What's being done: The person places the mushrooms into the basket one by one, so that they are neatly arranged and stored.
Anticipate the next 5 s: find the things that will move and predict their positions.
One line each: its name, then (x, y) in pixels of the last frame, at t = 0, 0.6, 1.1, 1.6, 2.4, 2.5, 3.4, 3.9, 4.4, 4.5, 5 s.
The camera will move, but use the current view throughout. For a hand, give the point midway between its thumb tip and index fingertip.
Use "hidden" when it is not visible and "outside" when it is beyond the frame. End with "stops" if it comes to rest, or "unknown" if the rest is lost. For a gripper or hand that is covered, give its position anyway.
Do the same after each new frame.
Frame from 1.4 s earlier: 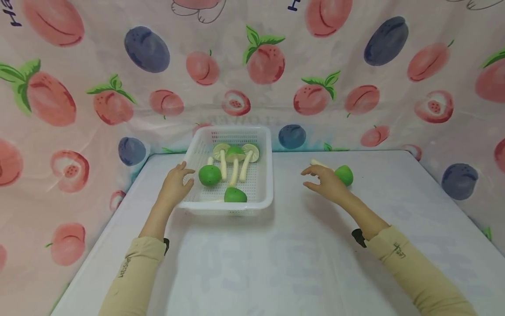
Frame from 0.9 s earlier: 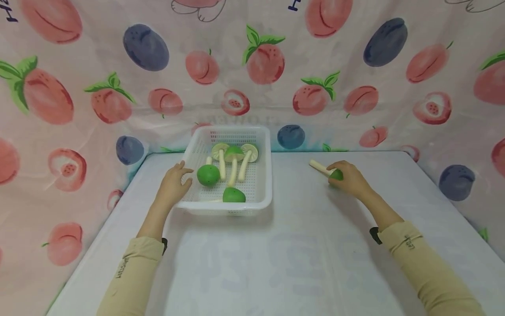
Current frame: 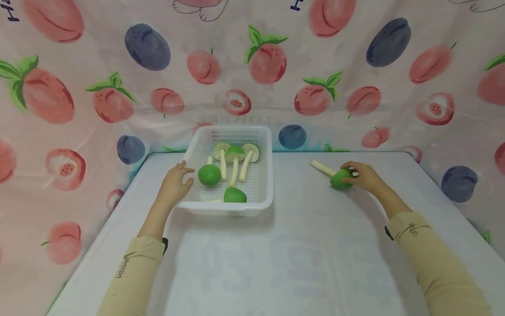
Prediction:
green-capped toy mushroom: (339, 177) (340, 180) (335, 181) (323, 178) (292, 181) (289, 179) (272, 166) (255, 166) (252, 175) (251, 177) (251, 181)
right hand: (342, 174) (344, 180) (339, 180) (326, 181) (296, 181) (293, 179) (274, 164) (256, 162) (248, 170) (248, 172) (246, 176)

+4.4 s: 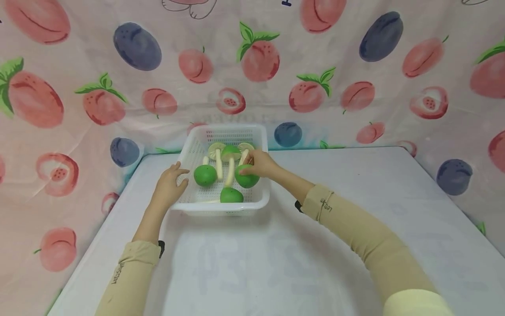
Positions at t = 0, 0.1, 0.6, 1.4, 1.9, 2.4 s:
right hand: (244, 169) (243, 172) (242, 175) (238, 179) stops

